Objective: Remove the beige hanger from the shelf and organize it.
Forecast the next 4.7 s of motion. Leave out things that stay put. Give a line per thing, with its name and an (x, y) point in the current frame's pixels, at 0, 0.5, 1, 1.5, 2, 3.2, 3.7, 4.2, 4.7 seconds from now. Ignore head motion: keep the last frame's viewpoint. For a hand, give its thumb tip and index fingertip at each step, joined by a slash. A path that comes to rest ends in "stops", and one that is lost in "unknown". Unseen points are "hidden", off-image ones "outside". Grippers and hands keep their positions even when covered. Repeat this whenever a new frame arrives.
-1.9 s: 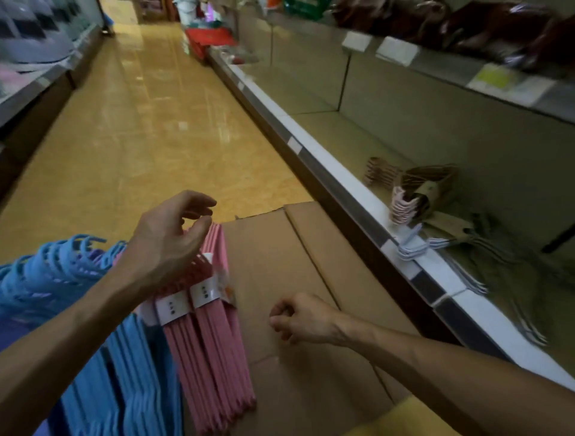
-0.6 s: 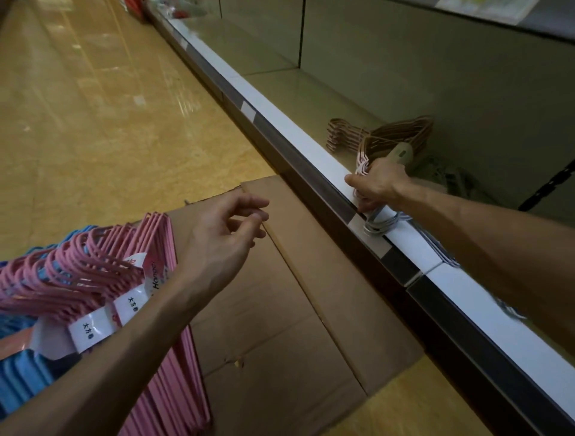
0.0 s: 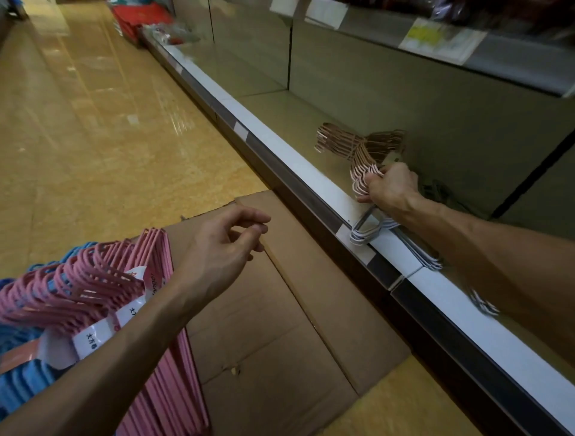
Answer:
pale pink-beige wire hanger bundle: (368, 155) (311, 147) (187, 198) (136, 214) (159, 254) (240, 238) (223, 266) (189, 293) (176, 305)
left hand: (257, 223)/(269, 215) (248, 197)/(241, 189) (190, 149)/(193, 171) (164, 169)/(126, 175) (188, 253)/(154, 166) (125, 165)/(137, 149) (149, 204)/(146, 182) (145, 244)/(151, 227) (124, 247)/(129, 238)
right hand: (367, 175)/(370, 178) (335, 179)/(333, 177) (249, 250)/(240, 252) (202, 303)/(208, 279) (248, 240)/(250, 158) (246, 271)/(259, 245) (201, 291)/(247, 266) (168, 315)/(208, 285) (145, 334)/(180, 298)

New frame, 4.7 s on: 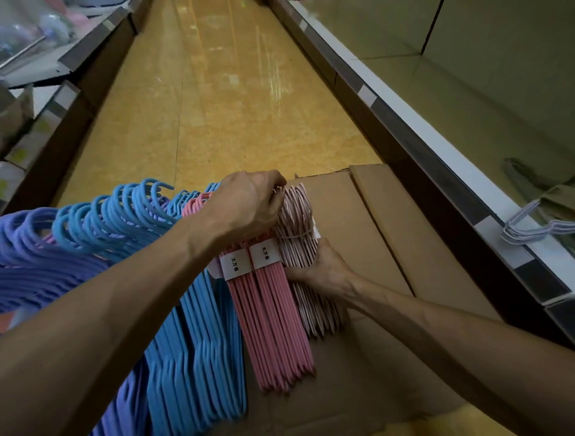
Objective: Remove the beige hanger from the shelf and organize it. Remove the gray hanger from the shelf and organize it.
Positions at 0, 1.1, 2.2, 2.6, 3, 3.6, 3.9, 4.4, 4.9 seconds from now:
pale pink-beige wire hanger bundle: (304, 253) (323, 275) stops
gray wire hanger bundle with label: (539, 225) (539, 225) (534, 176) (421, 184) (365, 228) (359, 221) (346, 228) (334, 240) (359, 251)
left hand: (283, 188)/(281, 181) (431, 164)/(443, 155) (425, 179)/(436, 172) (405, 169)/(412, 156) (427, 181)/(408, 109) (380, 166)/(375, 125) (346, 188)/(342, 151) (332, 211)/(321, 178) (334, 211)/(320, 180)
right hand: (277, 271)/(302, 248) (505, 249)/(494, 246) (508, 225)/(502, 225) (422, 250)/(422, 238) (355, 281)/(362, 264) (354, 271)/(351, 261) (346, 269)/(347, 257) (335, 276)/(332, 269) (372, 267)/(368, 266)

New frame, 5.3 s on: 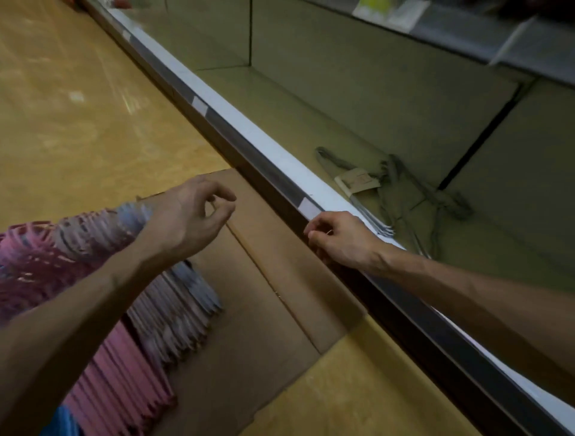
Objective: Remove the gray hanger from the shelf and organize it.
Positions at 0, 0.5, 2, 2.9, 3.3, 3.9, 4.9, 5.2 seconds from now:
gray wire hanger bundle without label: (420, 205) (421, 211) (339, 163) (230, 199) (235, 210) (235, 228) (188, 252) (186, 249)
left hand: (233, 201)/(235, 196) (344, 182)/(350, 174) (270, 160)/(265, 165) (86, 112)/(143, 127) (110, 111)/(140, 123) (170, 152)/(156, 117) (144, 216)/(137, 189) (128, 208)/(134, 191)
right hand: (311, 231)/(306, 234) (436, 218)/(444, 226) (362, 210)/(369, 203) (271, 188)/(240, 215) (258, 213)/(238, 218) (232, 232)/(220, 224) (177, 249)/(175, 237) (188, 249)/(188, 235)

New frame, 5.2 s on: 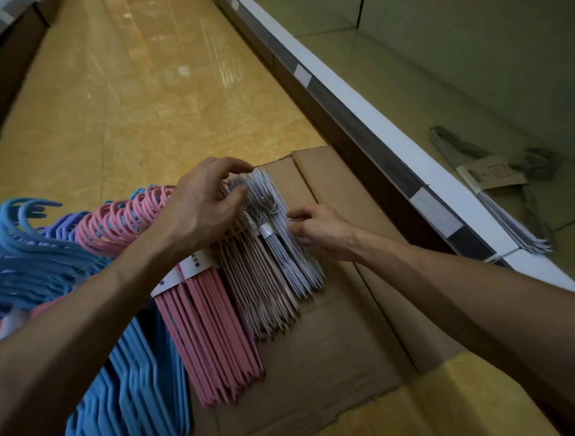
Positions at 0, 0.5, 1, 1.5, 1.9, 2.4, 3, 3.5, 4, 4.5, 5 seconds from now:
gray wire hanger bundle with label: (491, 174) (491, 174) (491, 174) (502, 167) (429, 145) (283, 137) (195, 181) (230, 195) (320, 164) (299, 215) (294, 221)
left hand: (246, 182)/(251, 164) (328, 159)/(342, 146) (397, 167)/(410, 152) (393, 176)/(400, 163) (358, 148)/(347, 129) (132, 92)/(181, 118) outside/(70, 141) (55, 96)/(137, 127) (175, 122)/(203, 134) (191, 158)/(213, 164) (171, 171)/(196, 178)
right hand: (287, 229)/(286, 214) (396, 199)/(388, 197) (543, 202)/(554, 199) (543, 197)/(548, 199) (479, 174)/(492, 172) (342, 171)/(356, 168) (267, 189)/(244, 213) (282, 204)/(267, 232) (337, 179)/(325, 195) (305, 223)/(300, 229) (294, 229)/(302, 226)

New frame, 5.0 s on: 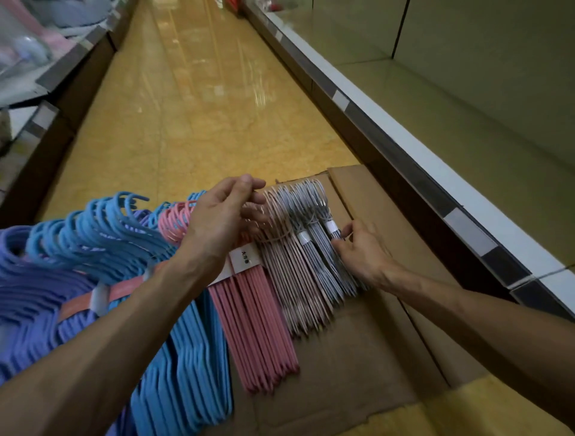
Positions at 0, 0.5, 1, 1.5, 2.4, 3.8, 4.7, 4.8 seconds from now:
gray wire hanger bundle with label: (308, 245) (308, 245) (308, 245) (308, 245) (308, 245) (316, 236) (342, 217) (346, 218)
gray wire hanger bundle without label: (322, 241) (322, 241) (322, 241) (322, 241) (322, 241) (328, 229) (357, 215) (361, 216)
gray wire hanger bundle with label: (333, 230) (334, 230) (334, 230) (334, 230) (334, 230) (339, 223) (366, 212) (370, 214)
left hand: (246, 177)/(264, 184) (117, 211)/(143, 224) outside/(13, 241) (127, 201)/(145, 208) (297, 210)/(285, 190) (295, 199)/(296, 174) (326, 189)/(328, 171) (332, 184)/(334, 167)
right hand: (334, 237)/(340, 235) (238, 289)/(248, 290) (140, 317)/(154, 316) (229, 278)/(238, 278) (312, 260)/(344, 213) (314, 257)/(342, 213) (336, 229)/(364, 215) (339, 227)/(364, 219)

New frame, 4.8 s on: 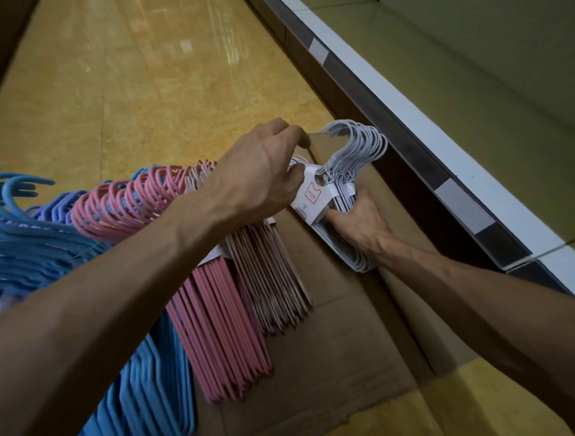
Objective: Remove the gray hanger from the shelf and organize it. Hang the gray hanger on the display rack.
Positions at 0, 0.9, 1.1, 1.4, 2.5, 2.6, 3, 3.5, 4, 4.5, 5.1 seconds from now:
gray wire hanger bundle with label: (323, 195) (250, 80) (167, 21) hidden hidden hidden hidden hidden hidden hidden hidden
left hand: (304, 155)/(306, 132) (185, 3)/(184, 26) outside unknown
right hand: (316, 205)/(345, 195) (292, 153)/(281, 102) (248, 140)/(224, 86) (116, 68)/outside unknown

